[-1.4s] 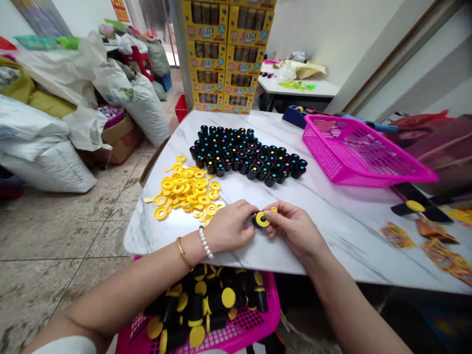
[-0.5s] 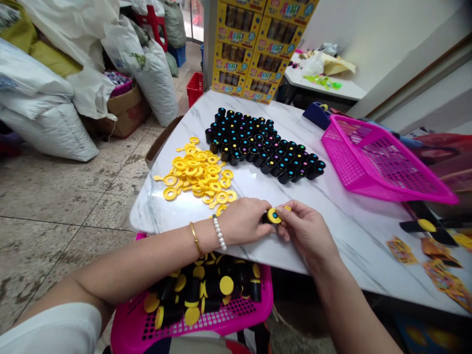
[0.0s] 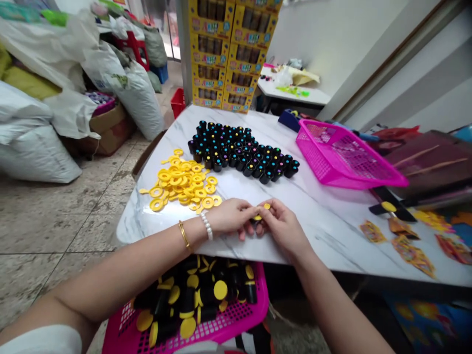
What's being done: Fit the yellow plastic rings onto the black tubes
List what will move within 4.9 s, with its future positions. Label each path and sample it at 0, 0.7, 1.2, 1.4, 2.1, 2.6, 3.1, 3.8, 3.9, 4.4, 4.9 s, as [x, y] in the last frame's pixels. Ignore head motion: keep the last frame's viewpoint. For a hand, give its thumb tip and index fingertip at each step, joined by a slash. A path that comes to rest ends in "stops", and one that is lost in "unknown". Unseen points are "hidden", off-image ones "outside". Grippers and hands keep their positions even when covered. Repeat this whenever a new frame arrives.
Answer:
black tube: [255, 223] [255, 218] [255, 221] [259, 220] [253, 288] hidden hidden hidden hidden hidden hidden
yellow plastic ring with tab: [260, 215] [257, 212] [256, 213] [255, 213] [247, 280] hidden hidden hidden hidden hidden hidden
yellow plastic ring with tab: hidden hidden hidden hidden [202, 225] [248, 225] [250, 186] [248, 201] [248, 202] [244, 193] [241, 192]
left hand: [265, 204]/[260, 220] [258, 195]/[258, 215] [262, 195]/[254, 205] [218, 184]/[218, 171] [197, 231]/[197, 233] [248, 235]/[249, 214] [218, 163]/[216, 164] [244, 196]/[244, 192] [244, 196]/[242, 187] [244, 197]/[243, 194] [243, 201]/[237, 198]
right hand: [257, 204]/[261, 206] [256, 208]/[261, 208] [254, 229]/[246, 206] [253, 220]/[249, 210] [246, 284]/[245, 285] [257, 246]/[248, 231] [248, 181]/[248, 175] [249, 202]/[248, 199] [250, 200]/[248, 198] [246, 188]/[249, 189] [241, 185]/[248, 190]

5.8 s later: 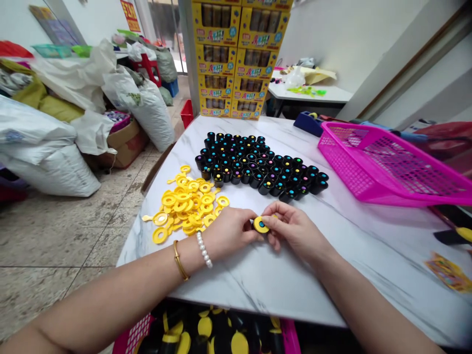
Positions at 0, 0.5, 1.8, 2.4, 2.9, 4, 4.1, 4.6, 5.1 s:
yellow plastic ring with tab: [261, 224] [263, 224] [263, 219] [265, 228] [264, 227] [294, 261] [305, 339] hidden hidden
black tube: [254, 225] [258, 229] [255, 229] [256, 231] [259, 232] [283, 265] [291, 330] hidden hidden
left hand: [261, 234]/[259, 233] [267, 218]/[257, 231] [265, 239]/[258, 233] [261, 236]/[264, 233] [265, 241]/[257, 231] [273, 258]/[263, 238] [260, 225]/[250, 213] [238, 215]/[247, 211] [266, 219]/[260, 210]
right hand: [262, 216]/[264, 218] [260, 214]/[265, 218] [253, 225]/[260, 224] [265, 217]/[267, 219] [261, 231]/[259, 215] [296, 266]/[277, 252] [294, 327]/[276, 301] [284, 331]/[265, 311] [273, 206]/[266, 200]

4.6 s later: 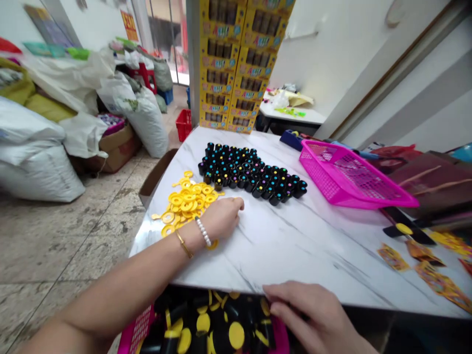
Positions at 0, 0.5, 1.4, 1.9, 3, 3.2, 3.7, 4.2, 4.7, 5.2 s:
yellow plastic ring with tab: hidden [260, 200] [316, 194] [303, 193] [289, 205] [286, 205] [282, 215] [267, 225] stops
yellow plastic ring with tab: hidden [258, 212] [265, 265] hidden hidden hidden hidden hidden hidden hidden
black tube: hidden hidden hidden hidden [277, 201] [275, 203] [264, 228] [259, 228] stops
left hand: [236, 215]/[243, 211] [261, 214]/[255, 209] [267, 236]/[266, 234] [260, 220]/[260, 212] [280, 208]/[277, 203] [282, 210]/[276, 202] [266, 234]/[265, 228] [264, 235]/[263, 227] stops
right hand: [275, 301]/[260, 288] [265, 206]/[259, 202] [312, 194]/[310, 192] [299, 191]/[299, 194] [293, 205]/[287, 196] [291, 205]/[283, 200] [283, 215]/[278, 211] [267, 223]/[266, 221] stops

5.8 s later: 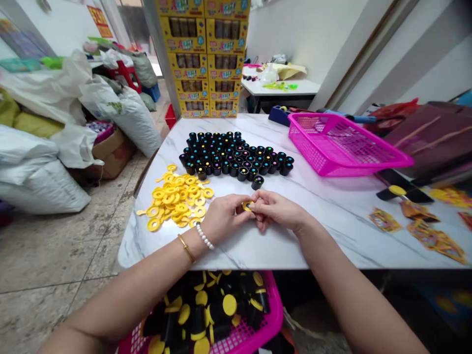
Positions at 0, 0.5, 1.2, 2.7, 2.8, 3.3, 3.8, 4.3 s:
yellow plastic ring with tab: [249, 206] [247, 205] [243, 209] [245, 207] [249, 211] [247, 219] [247, 218] [240, 278]
black tube: [242, 209] [242, 208] [235, 208] [241, 201] [250, 204] [240, 216] [240, 221] [241, 290]
left hand: [253, 213]/[254, 201] [249, 215]/[249, 204] [245, 221]/[241, 216] [245, 218]/[245, 195] [245, 221]/[251, 201] [255, 230]/[255, 207] [249, 232]/[242, 218] [216, 191]/[225, 185]
right hand: [247, 206]/[253, 205] [249, 202]/[254, 207] [232, 207]/[243, 207] [242, 210]/[246, 192] [245, 215]/[255, 191] [248, 215]/[239, 206] [252, 216]/[245, 202] [243, 289]/[233, 273]

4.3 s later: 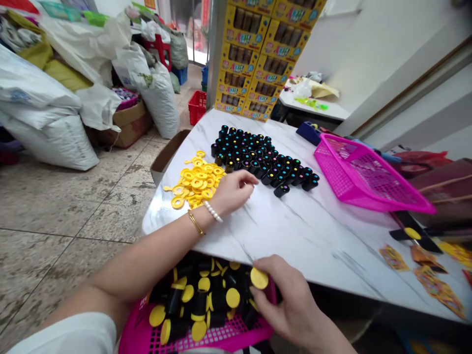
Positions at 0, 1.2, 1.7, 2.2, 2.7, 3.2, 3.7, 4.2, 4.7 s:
black tube: [281, 191] [280, 191] [269, 200] [268, 209] [267, 209] [266, 209] [271, 210] [269, 208] [270, 213]
yellow plastic ring with tab: hidden [287, 211] [296, 234] [278, 204] [276, 205] [275, 207] [276, 206] [275, 206] [277, 212]
left hand: [248, 190]/[257, 186] [292, 200]/[277, 190] [276, 206]/[271, 199] [273, 217]/[270, 210] [273, 217]/[268, 209] [274, 215]/[267, 210] [278, 202]/[271, 210] [277, 215]/[276, 209] [278, 220]/[271, 212]
right hand: [259, 288]/[255, 271] [286, 231]/[282, 222] [292, 238]/[289, 231] [280, 201]/[284, 205] [280, 200]/[287, 204] [277, 201]/[284, 205] [277, 200]/[282, 203] [288, 198]/[280, 201] [276, 204]/[273, 206]

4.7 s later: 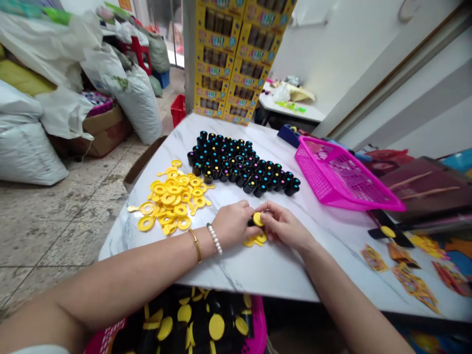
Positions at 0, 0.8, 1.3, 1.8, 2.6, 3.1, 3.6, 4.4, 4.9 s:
yellow plastic ring with tab: [261, 237] [261, 237] [261, 237] [268, 230] [262, 214] [260, 210] [255, 211] [254, 211] [252, 207]
black tube: hidden [259, 189] [259, 189] [259, 189] [249, 204] [249, 209] [247, 211] [249, 215] [246, 210]
left hand: [261, 228]/[254, 220] [245, 208]/[245, 208] [246, 208]/[245, 207] [246, 210]/[244, 209] [248, 211]/[251, 197] [249, 216]/[253, 206] [253, 216]/[254, 210] [254, 206]/[250, 214] [255, 218]/[252, 212]
right hand: [257, 212]/[255, 213] [273, 285]/[262, 267] [271, 237]/[257, 227] [273, 236]/[269, 232] [253, 210]/[249, 198] [259, 207]/[254, 199] [255, 206]/[250, 198] [253, 205]/[260, 209] [261, 201]/[255, 206]

